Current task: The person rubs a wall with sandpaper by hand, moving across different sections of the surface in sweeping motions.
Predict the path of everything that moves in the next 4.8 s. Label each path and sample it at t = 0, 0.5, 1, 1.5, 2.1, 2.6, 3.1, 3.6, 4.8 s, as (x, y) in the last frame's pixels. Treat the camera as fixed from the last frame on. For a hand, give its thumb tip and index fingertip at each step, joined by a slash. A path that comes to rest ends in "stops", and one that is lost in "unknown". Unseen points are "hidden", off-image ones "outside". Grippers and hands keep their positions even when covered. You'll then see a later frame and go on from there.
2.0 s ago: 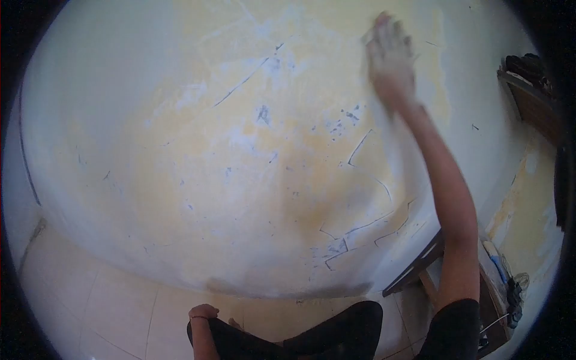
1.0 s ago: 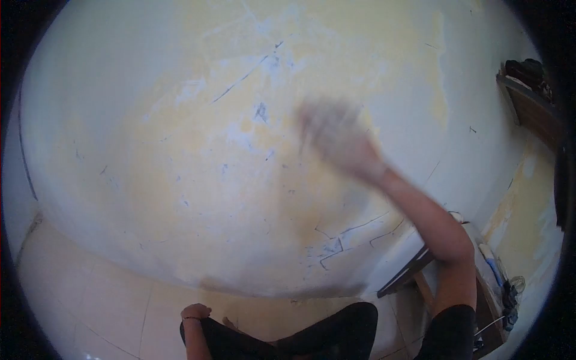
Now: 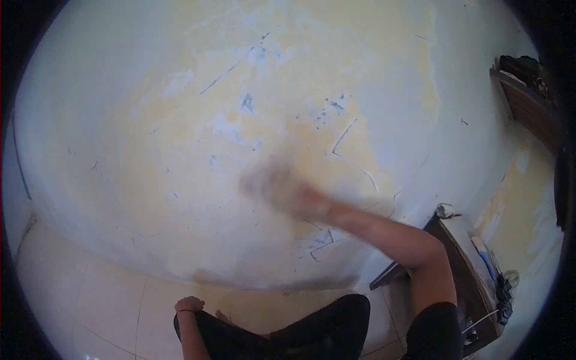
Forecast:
maroon sandpaper sheet: (257, 182) (348, 18) (344, 12) (280, 78) (260, 110) (234, 200) (221, 137) outside (382, 26)
right hand: (287, 177)/(274, 160) (339, 41)/(342, 15) (335, 29)/(340, 3) (291, 105)/(273, 83) (273, 134)/(253, 114) (244, 196)/(225, 188) (244, 160)/(225, 146) (304, 1)/outside (367, 47)/(370, 20)

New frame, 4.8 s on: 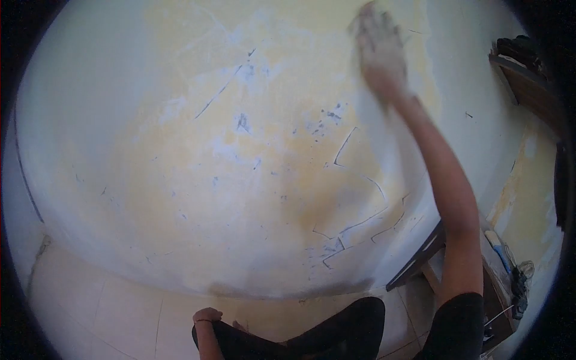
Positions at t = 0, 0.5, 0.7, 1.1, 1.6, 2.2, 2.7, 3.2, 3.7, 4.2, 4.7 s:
maroon sandpaper sheet: (371, 25) (397, 33) (327, 126) (393, 36) (349, 78) (366, 93) (308, 214) (304, 202) (376, 48) (411, 23) (403, 29)
right hand: (358, 51)/(357, 21) (384, 60)/(380, 37) (334, 153)/(323, 129) (378, 66)/(372, 41) (354, 113)/(340, 89) (363, 127)/(354, 107) (321, 201)/(303, 190) (315, 196)/(298, 184) (374, 84)/(362, 55) (399, 43)/(396, 20) (389, 52)/(384, 30)

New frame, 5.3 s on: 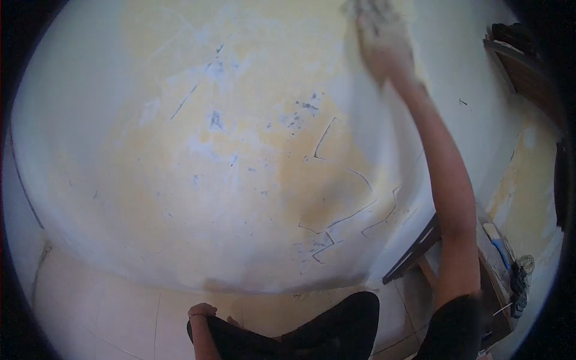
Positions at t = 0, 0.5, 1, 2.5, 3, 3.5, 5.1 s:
maroon sandpaper sheet: (367, 13) (279, 166) (281, 199) (309, 205) (377, 174) (378, 194) (265, 294)
right hand: (349, 39)/(346, 16) (298, 186)/(280, 171) (292, 209)/(279, 192) (302, 223)/(304, 202) (361, 196)/(370, 176) (348, 221)/(356, 201) (268, 294)/(256, 284)

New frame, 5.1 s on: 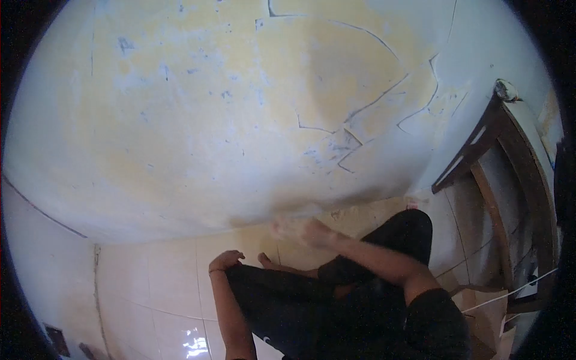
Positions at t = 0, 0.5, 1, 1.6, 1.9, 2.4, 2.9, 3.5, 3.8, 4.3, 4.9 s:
maroon sandpaper sheet: (283, 227) (283, 128) (360, 45) (415, 76) (265, 223) (287, 186) (338, 154) (332, 161) (296, 195) (277, 217) (275, 224)
right hand: (287, 226)/(269, 216) (295, 148)/(280, 125) (320, 92)/(321, 61) (388, 105)/(394, 78) (277, 230)/(262, 228) (304, 192)/(292, 180) (333, 174)/(325, 157) (328, 180)/(321, 166) (305, 204)/(292, 194) (288, 225)/(271, 219) (288, 225)/(271, 217)

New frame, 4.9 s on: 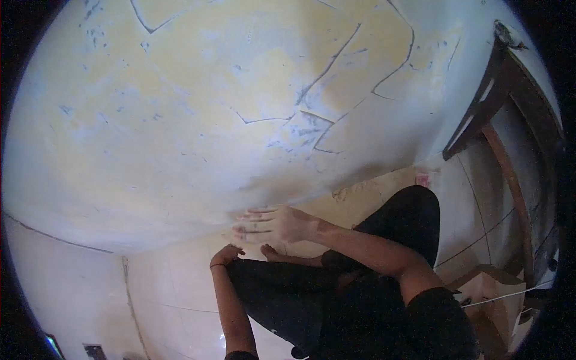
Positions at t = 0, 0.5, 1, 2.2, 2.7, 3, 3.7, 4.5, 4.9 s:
maroon sandpaper sheet: (248, 227) (305, 129) (369, 71) (394, 79) (282, 116) (307, 111) (412, 129) (357, 110) (334, 143)
left hand: (242, 250)/(245, 248) (246, 238)/(250, 239) stops
right hand: (262, 226)/(242, 221) (307, 153)/(291, 131) (350, 119)/(351, 90) (361, 112)/(370, 81) (309, 120)/(298, 106) (353, 98)/(337, 91) (428, 90)/(392, 85) (387, 82)/(368, 78) (353, 101)/(329, 101)

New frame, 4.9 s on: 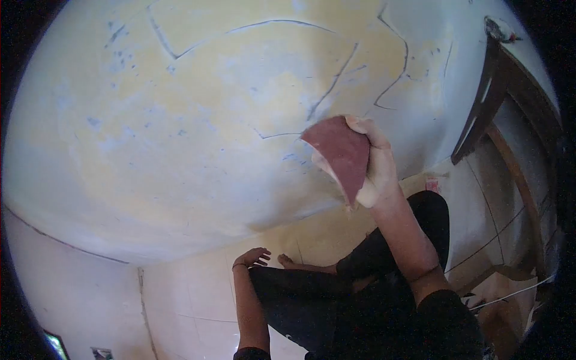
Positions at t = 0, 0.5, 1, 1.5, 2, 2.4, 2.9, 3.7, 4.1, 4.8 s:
maroon sandpaper sheet: (340, 153) (337, 127) (321, 131) (325, 81) (306, 79) (286, 52) (299, 87) (261, 29) (312, 119) (279, 64)
left hand: (266, 249)/(270, 254) (263, 251)/(268, 253) (264, 253)/(269, 252) (265, 251)/(269, 252) (265, 251)/(269, 253) (266, 260)/(269, 252) (265, 261)/(269, 253) (264, 253)/(268, 251) stops
right hand: (355, 115)/(334, 116) (385, 114)/(355, 93) (302, 140)/(314, 104) (299, 109)/(309, 70) (286, 100)/(286, 65) (265, 84)/(261, 41) (278, 113)/(276, 78) (237, 48)/(230, 5) (290, 137)/(288, 109) (255, 99)/(249, 62)

